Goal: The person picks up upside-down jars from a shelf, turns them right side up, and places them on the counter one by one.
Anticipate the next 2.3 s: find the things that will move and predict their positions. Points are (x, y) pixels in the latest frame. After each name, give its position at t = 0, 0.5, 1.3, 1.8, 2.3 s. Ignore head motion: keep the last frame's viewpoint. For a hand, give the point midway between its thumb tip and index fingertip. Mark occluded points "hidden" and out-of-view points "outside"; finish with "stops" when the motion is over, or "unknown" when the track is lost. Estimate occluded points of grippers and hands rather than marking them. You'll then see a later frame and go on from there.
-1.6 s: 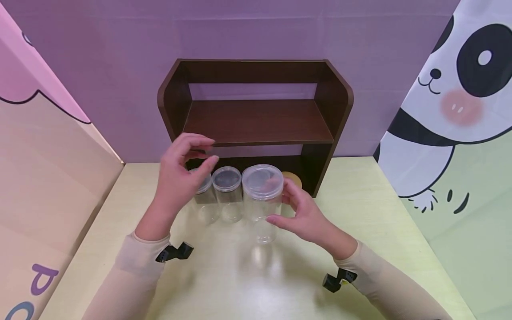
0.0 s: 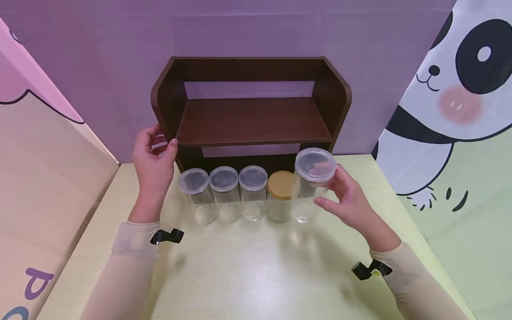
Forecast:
clear plastic jar with clear lid: (310, 186) (322, 176) (315, 183) (311, 190) (311, 190)
right hand: (307, 181) (318, 171) (311, 180) (306, 186) (305, 186)

